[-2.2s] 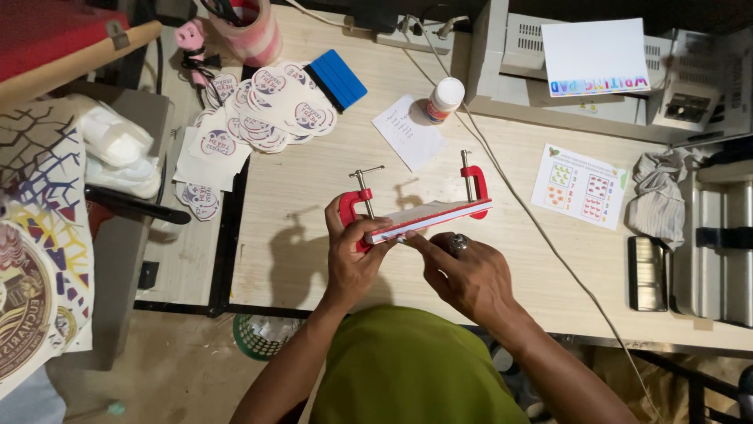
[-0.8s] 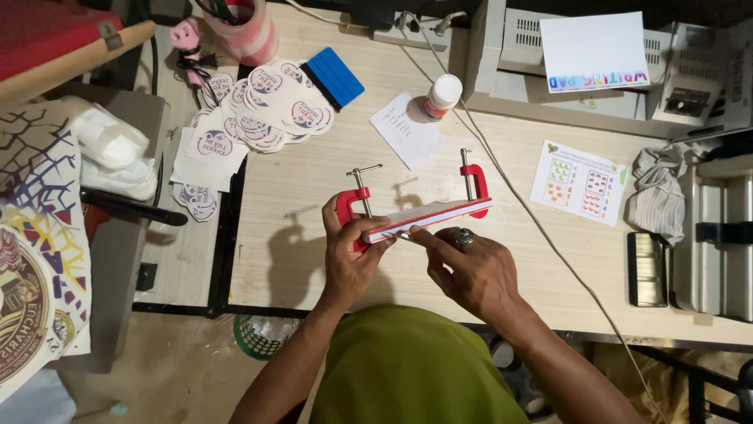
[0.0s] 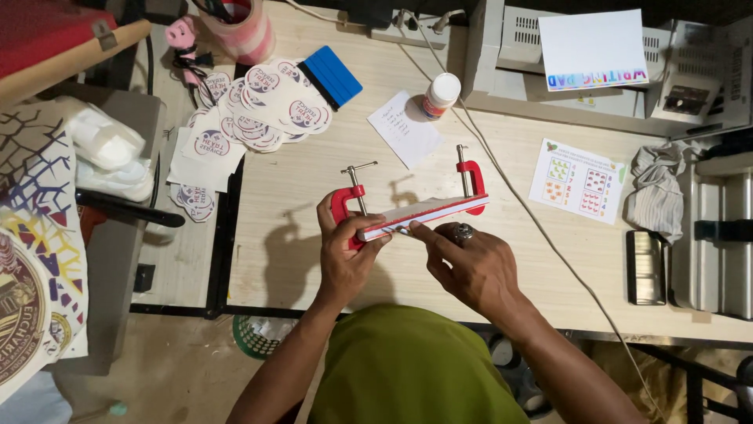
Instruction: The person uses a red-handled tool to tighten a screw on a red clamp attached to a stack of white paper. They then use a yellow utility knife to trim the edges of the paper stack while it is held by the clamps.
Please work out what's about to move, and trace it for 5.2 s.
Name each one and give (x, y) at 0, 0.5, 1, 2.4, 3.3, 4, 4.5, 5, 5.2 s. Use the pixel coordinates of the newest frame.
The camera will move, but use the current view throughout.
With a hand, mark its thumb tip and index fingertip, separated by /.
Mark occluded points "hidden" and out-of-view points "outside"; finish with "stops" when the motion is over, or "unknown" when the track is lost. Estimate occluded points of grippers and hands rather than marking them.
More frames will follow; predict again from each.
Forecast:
yellow and black utility knife: (433, 245) (434, 245) (441, 247) (446, 244) (448, 240) (451, 237) stops
right hand: (433, 246)/(411, 223) (436, 247)/(412, 223) (441, 248)/(420, 224) (445, 248)/(424, 226) (448, 245)/(426, 222) (450, 242)/(430, 219) (456, 242)/(434, 220) stops

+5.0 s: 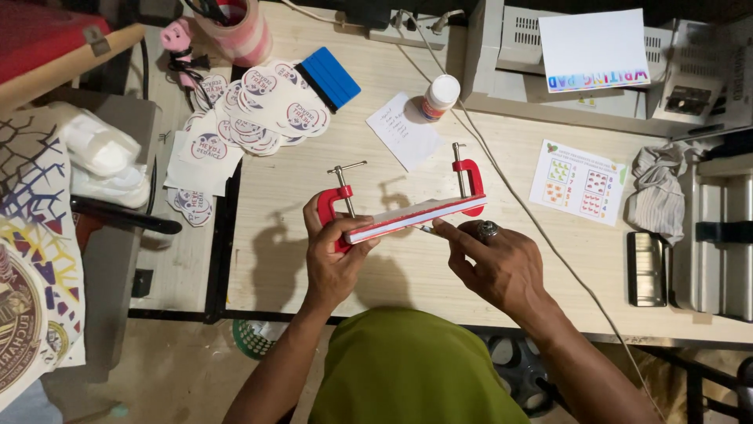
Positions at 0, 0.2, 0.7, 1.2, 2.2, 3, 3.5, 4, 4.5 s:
paper stack held by two red clamps: (414, 217) (414, 217) (413, 217) (411, 217) (414, 220) (405, 224) (408, 227) (392, 229) (386, 227)
yellow and black utility knife: (456, 239) (452, 236) (460, 239) (458, 232) (467, 238) (464, 225) (447, 227) (431, 227) (503, 246)
left hand: (376, 234)/(367, 223) (377, 235)/(366, 223) (375, 234)/(365, 222) (376, 235)/(364, 224) (375, 238)/(368, 225) (370, 238)/(362, 223) (372, 240)/(362, 212) (388, 239)/(382, 230) (379, 237)/(374, 229)
right hand: (455, 241)/(434, 221) (455, 240)/(432, 220) (459, 240)/(437, 220) (457, 236)/(436, 216) (467, 241)/(445, 222) (446, 239)/(459, 204) (437, 233)/(437, 223) (424, 235)/(426, 217) (503, 249)/(483, 220)

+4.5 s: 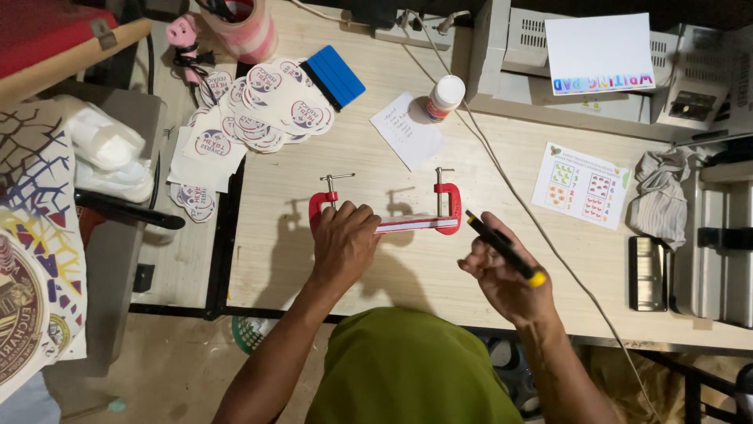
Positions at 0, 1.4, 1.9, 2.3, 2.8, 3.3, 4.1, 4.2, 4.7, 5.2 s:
paper stack held by two red clamps: (387, 226) (396, 234) (401, 237) (397, 239) (393, 235) (394, 236) (394, 236) stops
yellow and black utility knife: (505, 247) (439, 283) (453, 285) (456, 287) (458, 286) (462, 288) (458, 285) (461, 288) stops
left hand: (380, 235)/(376, 227) (388, 242)/(385, 229) (389, 246)/(390, 233) (387, 249)/(385, 236) stops
right hand: (505, 250)/(485, 221) (415, 261)/(416, 250) (422, 263)/(424, 249) (424, 267)/(427, 254) (425, 262)/(429, 250) (427, 262)/(429, 251) (427, 263)/(431, 254) stops

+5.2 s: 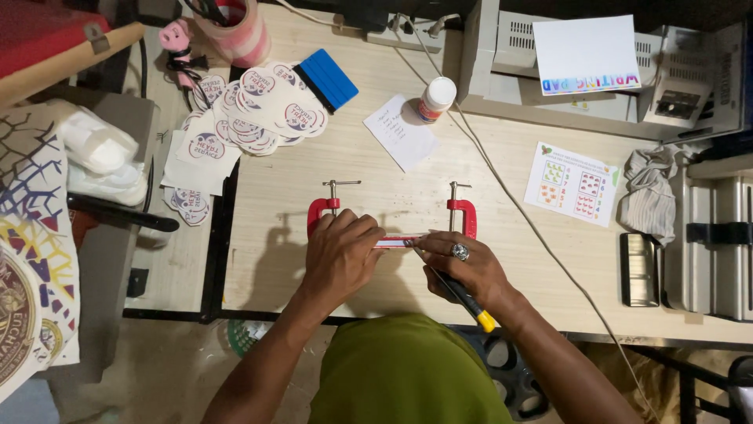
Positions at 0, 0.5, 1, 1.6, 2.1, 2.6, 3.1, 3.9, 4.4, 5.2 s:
paper stack held by two red clamps: (393, 241) (394, 242) (393, 240) (387, 240) (386, 241) (385, 240) (375, 223) (384, 233) (389, 234) (372, 229)
yellow and black utility knife: (459, 291) (465, 293) (464, 290) (466, 288) (472, 288) (479, 289) (491, 271) (468, 214) (440, 218) (471, 247)
left hand: (379, 251)/(381, 235) (383, 251)/(382, 237) (380, 250)/(382, 235) (374, 251)/(376, 234) (374, 251)/(374, 235) (372, 251)/(373, 236) (366, 237)/(363, 222) (375, 245)/(374, 232) (382, 247)/(380, 228) (387, 231)/(381, 226)
right hand: (426, 263)/(428, 256) (429, 265)/(434, 259) (432, 264)/(433, 259) (431, 261)/(431, 256) (435, 259)/(440, 250) (439, 263)/(438, 257) (471, 263)/(480, 242) (445, 245)/(437, 221) (421, 239)/(423, 229) (460, 260)/(476, 227)

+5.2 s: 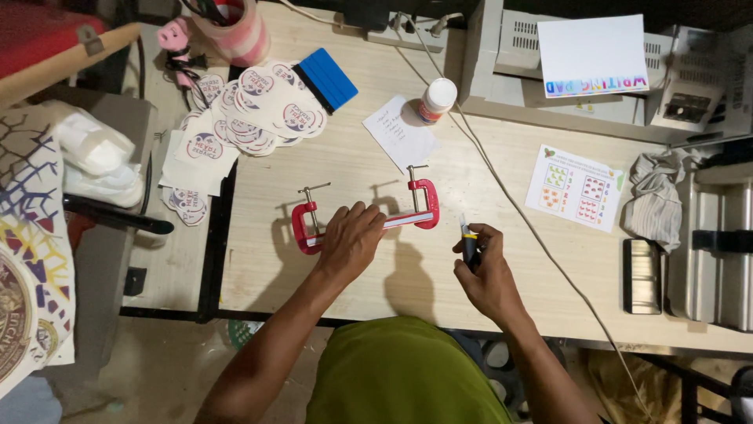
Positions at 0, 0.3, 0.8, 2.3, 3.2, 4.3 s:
paper stack held by two red clamps: (369, 228) (369, 227) (369, 224) (366, 204) (354, 193) (387, 208)
yellow and black utility knife: (469, 247) (445, 255) (448, 257) (401, 245) (397, 245) (411, 258)
left hand: (385, 231)/(379, 226) (383, 229)/(376, 226) (383, 228)/(379, 220) (374, 206)/(400, 196) (355, 237)/(353, 215) (364, 255)/(366, 227)
right hand: (458, 261)/(475, 228) (441, 262)/(440, 228) (439, 261)/(441, 235) (398, 240)/(394, 229) (390, 234)/(388, 228) (393, 259)/(389, 245)

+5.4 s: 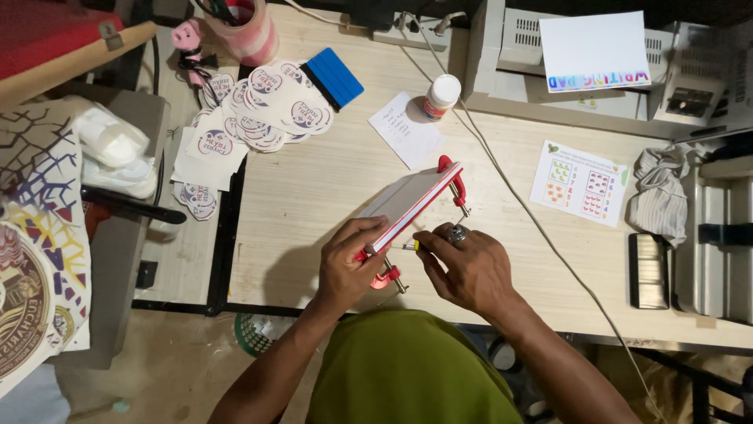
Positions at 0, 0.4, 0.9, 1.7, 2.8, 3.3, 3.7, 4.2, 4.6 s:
paper stack held by two red clamps: (406, 205) (413, 196) (420, 185) (415, 190) (415, 190) (414, 193) stops
yellow and black utility knife: (433, 250) (441, 237) (437, 226) (433, 232) (443, 226) (445, 224) (443, 224) (454, 225) (453, 223)
left hand: (384, 247)/(386, 222) (389, 237)/(394, 210) (394, 226)/(399, 199) (391, 230)/(396, 205) (388, 236)/(395, 209) (386, 237)/(391, 209) (387, 236)/(392, 210) (381, 240)/(389, 212) (386, 241)/(390, 216)
right hand: (421, 251)/(417, 239) (426, 240)/(423, 226) (423, 229)/(423, 214) (425, 233)/(422, 219) (432, 229)/(428, 214) (433, 229)/(430, 214) (432, 228)/(429, 213) (441, 229)/(437, 216) (442, 226)/(440, 213)

